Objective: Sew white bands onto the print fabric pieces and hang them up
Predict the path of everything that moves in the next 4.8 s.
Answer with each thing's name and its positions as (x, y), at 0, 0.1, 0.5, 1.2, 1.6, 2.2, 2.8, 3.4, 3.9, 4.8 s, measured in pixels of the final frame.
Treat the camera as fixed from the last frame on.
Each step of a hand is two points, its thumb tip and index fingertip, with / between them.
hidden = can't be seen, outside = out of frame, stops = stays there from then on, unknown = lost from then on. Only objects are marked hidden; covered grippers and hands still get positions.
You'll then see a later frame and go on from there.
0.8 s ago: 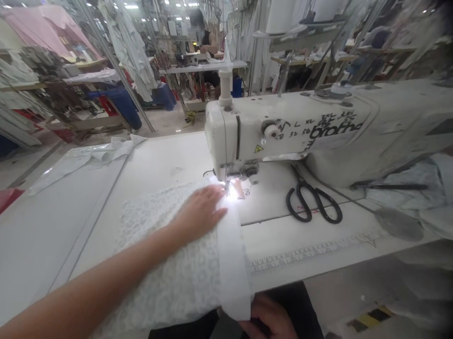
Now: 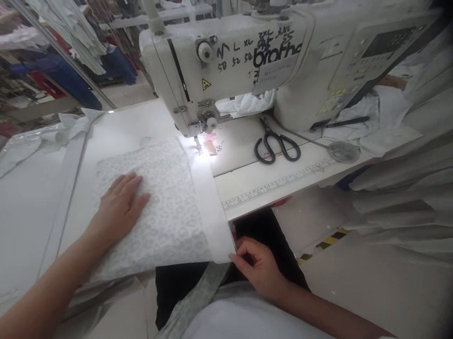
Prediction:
leopard-print fabric piece: (163, 221) (162, 221) (164, 225) (142, 215) (148, 210) (132, 195) (143, 201) (148, 201) (149, 200) (135, 194)
white fabric band: (214, 221) (215, 223) (209, 226) (203, 209) (203, 198) (202, 191) (207, 190) (209, 190) (209, 189) (197, 180)
left hand: (145, 193)/(142, 179) (146, 192)/(142, 178) (153, 191)/(152, 178) (199, 199)/(199, 178) (191, 170)/(191, 153) (199, 221)/(205, 190) (219, 254)/(229, 248) (222, 259)/(234, 252) (227, 261)/(236, 257) (205, 225)/(209, 202)
right hand: (233, 255)/(241, 265) (231, 255)/(241, 267) (235, 260)/(219, 262) (220, 222)/(215, 233) (209, 182)/(206, 192) (232, 235)/(222, 234) (231, 255)/(236, 260) (233, 254)/(234, 261) (242, 245)/(237, 264) (231, 253)/(224, 266)

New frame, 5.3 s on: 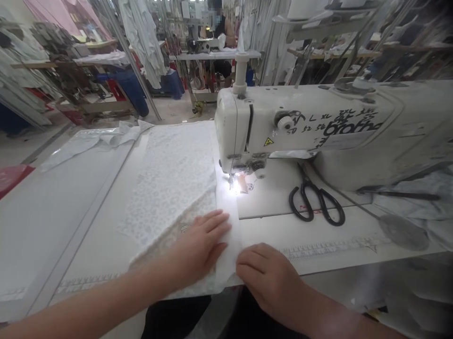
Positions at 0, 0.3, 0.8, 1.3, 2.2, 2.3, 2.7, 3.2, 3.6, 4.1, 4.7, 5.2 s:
leopard-print fabric piece: (173, 202) (176, 197) (177, 179) (179, 172) (180, 167) (180, 168) (181, 168) (144, 186) (106, 205) (97, 210) (122, 180) (131, 180)
white fabric band: (226, 198) (225, 188) (220, 167) (218, 164) (216, 159) (216, 158) (215, 155) (157, 197) (90, 247) (58, 262) (102, 215) (113, 210)
left hand: (222, 242)/(232, 224) (225, 230)/(231, 209) (223, 201)/(228, 183) (223, 205)/(235, 200) (222, 193)/(233, 186) (222, 194)/(232, 186) (220, 188)/(228, 184) unknown
right hand: (246, 268)/(239, 282) (243, 238)/(237, 249) (237, 202)/(236, 213) (236, 198)/(231, 202) (240, 197)/(234, 195) (241, 197)/(236, 194) (242, 194)/(238, 194) (231, 217)/(221, 214) (148, 266)/(158, 217) (230, 277)/(219, 243) (238, 225)/(229, 203) (237, 221)/(230, 201)

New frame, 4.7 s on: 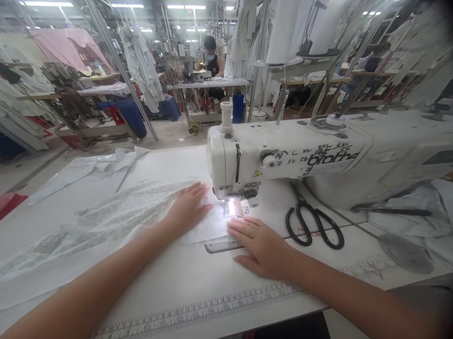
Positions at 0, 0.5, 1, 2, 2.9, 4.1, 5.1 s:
leopard-print fabric piece: (113, 217) (123, 214) (132, 212) (125, 214) (110, 212) (80, 334) (96, 314)
white fabric band: (88, 259) (102, 251) (108, 249) (100, 253) (62, 254) outside outside
black scissors: (309, 218) (309, 218) (309, 218) (309, 218) (313, 222) outside (314, 239)
left hand: (212, 205)/(210, 205) (216, 225)/(225, 216) (217, 222)/(225, 213) (218, 233)/(231, 225) (222, 200)/(229, 195) outside outside
right hand: (236, 257)/(226, 232) (235, 252)/(227, 229) (235, 250)/(226, 224) (237, 255)/(229, 231) (314, 231)/(324, 231) outside (316, 260)/(315, 243)

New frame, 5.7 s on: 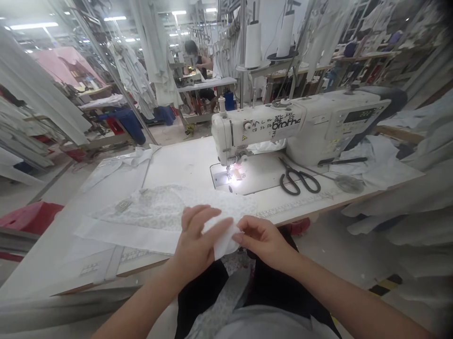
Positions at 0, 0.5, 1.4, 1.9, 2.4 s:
leopard-print fabric piece: (166, 209) (185, 258) (196, 321) outside outside
white fabric band: (149, 238) (163, 306) (184, 331) (151, 326) (144, 330)
left hand: (223, 231)/(230, 220) (274, 317)/(266, 307) (171, 337)/(181, 325) (157, 322)/(158, 316) (155, 321)/(158, 315)
right hand: (234, 235)/(240, 239) (264, 310)/(263, 283) (222, 268)/(229, 274) unknown

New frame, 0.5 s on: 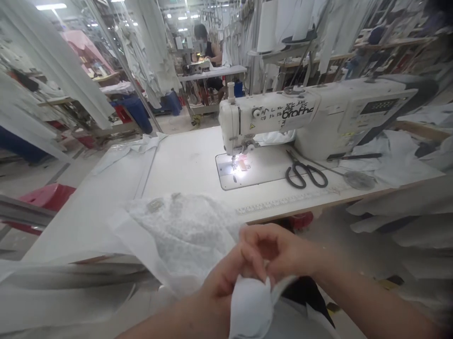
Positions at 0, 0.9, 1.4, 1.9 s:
leopard-print fabric piece: (188, 235) (196, 295) (178, 324) (187, 329)
white fabric band: (166, 275) (184, 303) (155, 297) (149, 298)
left hand: (269, 292)/(262, 284) (172, 305)/(182, 297) (160, 293)/(161, 289) (158, 291)/(161, 288)
right hand: (261, 286)/(261, 264) (222, 253)/(228, 259) unknown

